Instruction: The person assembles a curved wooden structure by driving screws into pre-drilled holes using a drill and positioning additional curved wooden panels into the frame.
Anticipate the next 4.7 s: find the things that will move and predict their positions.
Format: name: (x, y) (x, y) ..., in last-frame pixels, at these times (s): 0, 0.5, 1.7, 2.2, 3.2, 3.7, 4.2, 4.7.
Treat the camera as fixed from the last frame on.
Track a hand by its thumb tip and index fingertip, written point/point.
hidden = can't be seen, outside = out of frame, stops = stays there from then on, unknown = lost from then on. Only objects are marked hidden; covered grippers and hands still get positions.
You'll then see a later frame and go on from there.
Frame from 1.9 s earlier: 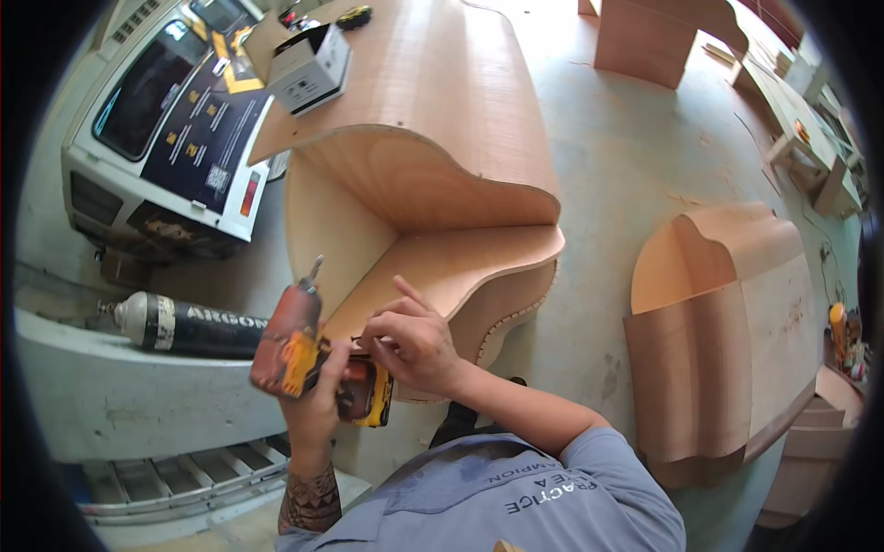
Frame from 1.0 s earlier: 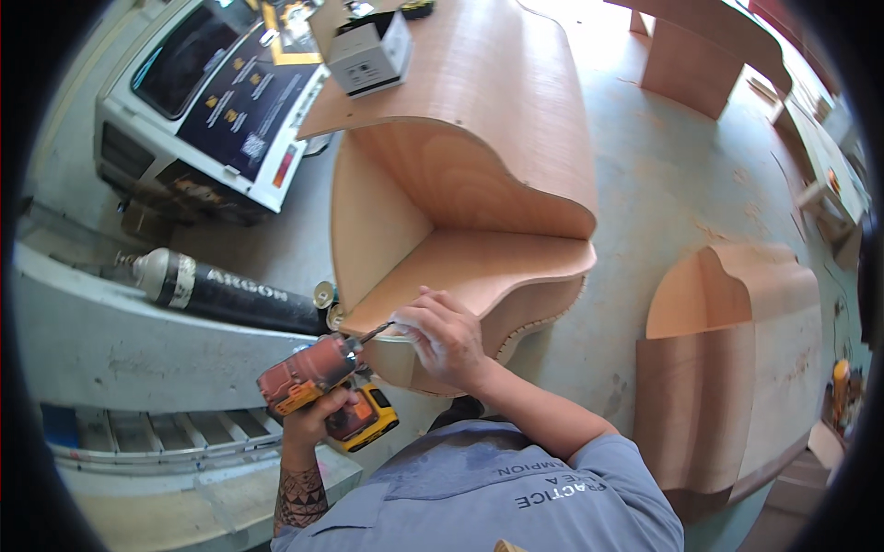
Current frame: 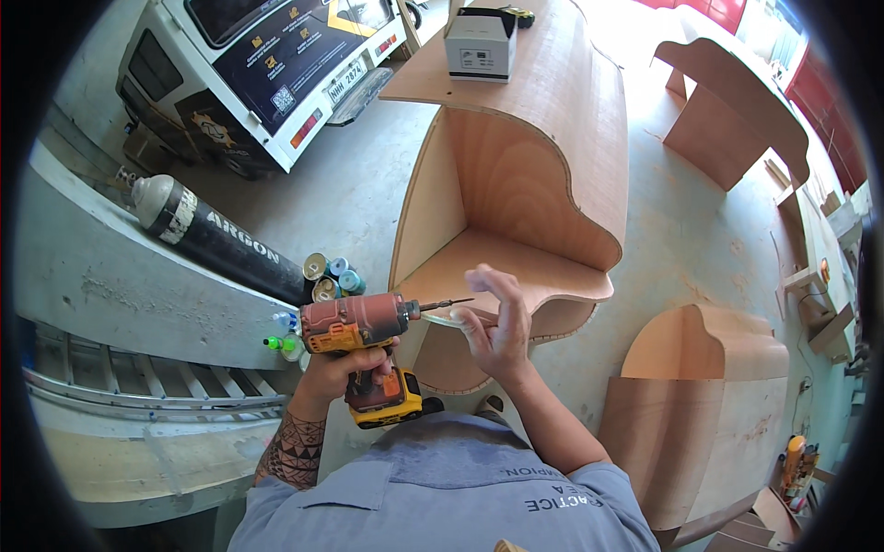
red and yellow cordless drill: (351, 323) (279, 309) (271, 287) (270, 296) (349, 297) stops
small black screw: (461, 301) (372, 274) (350, 255) (350, 264) (421, 311) (422, 317) stops
left hand: (381, 351)/(389, 336) (302, 331)/(312, 307) (286, 311)/(304, 292) (285, 317)/(306, 306) (350, 323)/(365, 311) (350, 326)/(365, 319) (348, 324)/(361, 317) (347, 331)/(366, 318)
right hand: (454, 308)/(475, 277) (466, 323)/(453, 294) (449, 333)/(433, 308) (452, 324)/(436, 299) (473, 335)/(447, 304) stops

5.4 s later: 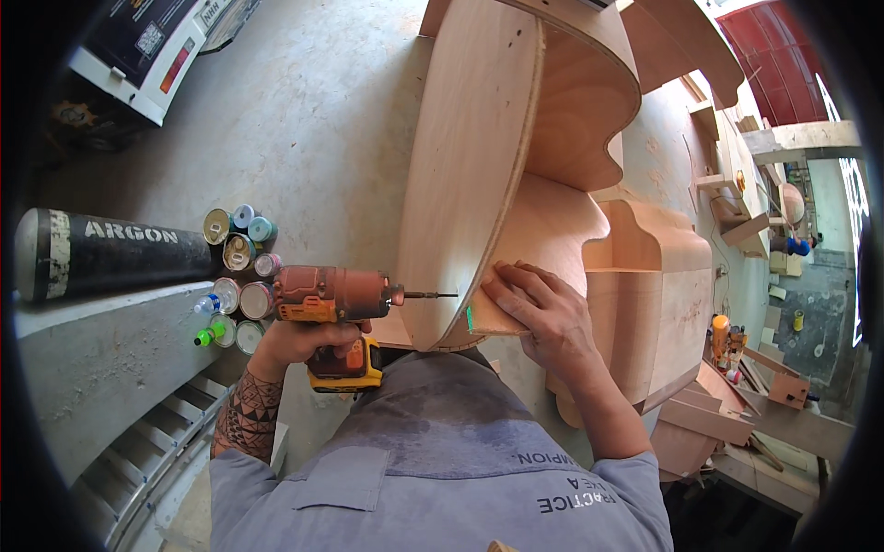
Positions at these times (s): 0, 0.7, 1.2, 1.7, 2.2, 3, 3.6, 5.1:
red and yellow cordless drill: (331, 295) (319, 294) (322, 295) (327, 295) (331, 295) (328, 296) (323, 288) (260, 383)
small black screw: (447, 295) (429, 298) (429, 298) (432, 300) (434, 300) hidden hidden hidden
left hand: (355, 331)/(361, 320) (343, 334)/(357, 310) (347, 334)/(360, 307) (353, 335)/(363, 321) (355, 335)/(368, 313) (354, 334)/(368, 317) (349, 322)/(363, 300) (282, 387)/(285, 379)
right hand: (518, 310)/(491, 280) (506, 311)/(490, 283) (503, 312)/(487, 282) (504, 312)/(486, 282) (504, 315)/(484, 283) (499, 312)/(482, 281) (493, 311)/(480, 283) outside

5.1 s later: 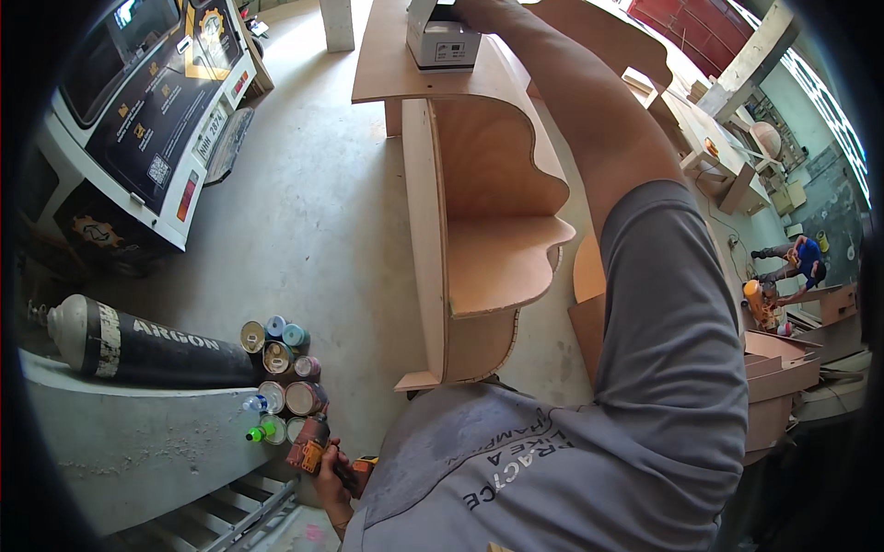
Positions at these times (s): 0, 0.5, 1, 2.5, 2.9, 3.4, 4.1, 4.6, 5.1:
red and yellow cordless drill: (309, 446) (322, 445) (300, 419) (426, 417) (333, 425) (289, 330) (365, 257) (361, 254) (358, 253)
small black screw: hidden hidden hidden (514, 358) (420, 320) (338, 282) (416, 245) (413, 246) hidden
left hand: (330, 447)/(333, 441) (345, 449)/(345, 444) (326, 427)/(325, 414) (465, 429)/(459, 405) (369, 443)/(379, 407) (304, 340)/(323, 336) (375, 267)/(389, 278) (370, 267)/(382, 278) (367, 267)/(375, 278)
right hand: (464, 19)/(464, 17) (466, 16)/(466, 13) (551, 97)/(557, 100) (528, 348)/(519, 346) (555, 246)/(543, 258) (532, 242)/(547, 252) (555, 251)/(558, 257) (553, 251)/(553, 258) (548, 251)/(560, 264)

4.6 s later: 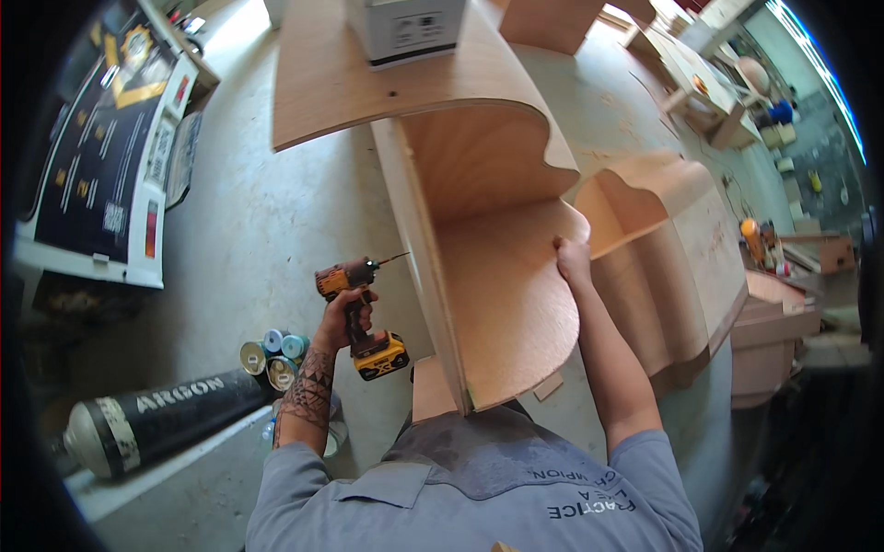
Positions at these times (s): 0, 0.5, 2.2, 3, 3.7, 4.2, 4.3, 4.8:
red and yellow cordless drill: (344, 277) (340, 276) (353, 276) (345, 273) (328, 464) (478, 450) (484, 443) (516, 390)
left hand: (357, 291)/(374, 298) (354, 291)/(365, 299) (368, 288)/(379, 299) (358, 284)/(374, 292) (347, 453)/(354, 461) (482, 441)/(480, 449) (495, 438)/(492, 446) (540, 388)/(538, 395)
right hand: (558, 234)/(558, 239) (554, 238)/(567, 248) (551, 240)/(564, 248) (533, 231)/(557, 241) (611, 247)/(602, 248) (579, 224)/(572, 226) (555, 211)/(545, 212) outside

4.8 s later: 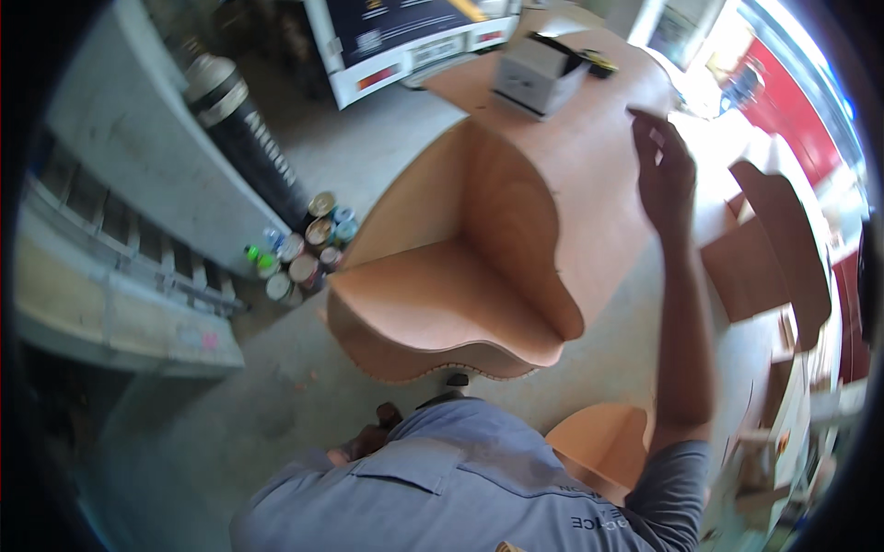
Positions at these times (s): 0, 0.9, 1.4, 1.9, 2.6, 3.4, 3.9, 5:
red and yellow cordless drill: (387, 415) (434, 462) (465, 439) (451, 477) (451, 458) (525, 402) (539, 375) (522, 413)
small black screw: hidden hidden hidden hidden hidden (546, 374) (559, 347) (548, 364)
left hand: (398, 436)/(391, 440) (456, 466)/(456, 474) (485, 447)/(483, 456) (477, 476)/(471, 480) (475, 464)/(463, 456) (540, 418)/(527, 401) (557, 392)/(541, 384) (545, 417)/(538, 408)
right hand: (639, 126)/(636, 112) (548, 53)/(544, 46) (539, 49)/(529, 43) (524, 26)/(520, 22) (595, 340)/(594, 340) (554, 367)/(548, 367) (547, 356)/(539, 355) (549, 378)/(539, 382)

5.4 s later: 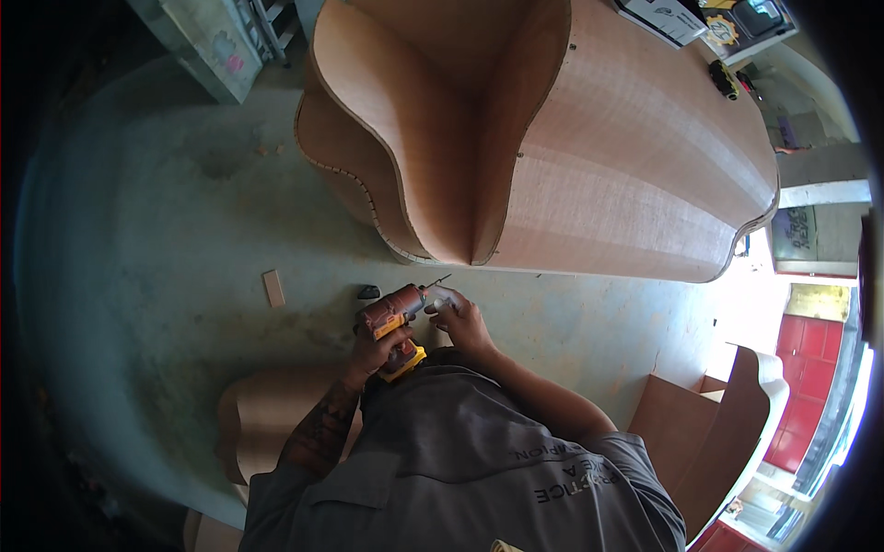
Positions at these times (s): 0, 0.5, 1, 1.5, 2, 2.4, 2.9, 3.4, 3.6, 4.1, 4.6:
red and yellow cordless drill: (391, 310) (385, 296) (419, 292) (417, 293) (393, 294) (382, 301) (390, 279) (424, 248) (432, 247) (439, 239) (442, 238)
small black screw: (445, 277) (440, 267) (450, 270) (445, 270) (446, 272) (445, 296) (436, 268) hidden hidden hidden hidden
left hand: (406, 331)/(402, 316) (405, 311)/(410, 307) (426, 311)/(430, 305) (421, 313)/(427, 301) (407, 312)/(409, 310) (399, 320)/(398, 322) (392, 321)/(393, 304) (412, 283)/(401, 279) (420, 281)/(409, 277) (423, 273)/(408, 272) (426, 271)/(410, 272)
right hand: (440, 302)/(434, 296) (436, 227)/(461, 168) (429, 221)/(450, 192) (432, 228)/(451, 212) (457, 277)/(479, 264) (455, 291)/(447, 292) (443, 266)/(434, 270) (431, 260)/(430, 245) (421, 258)/(419, 242) (422, 249)/(427, 238) (422, 248)/(424, 240)

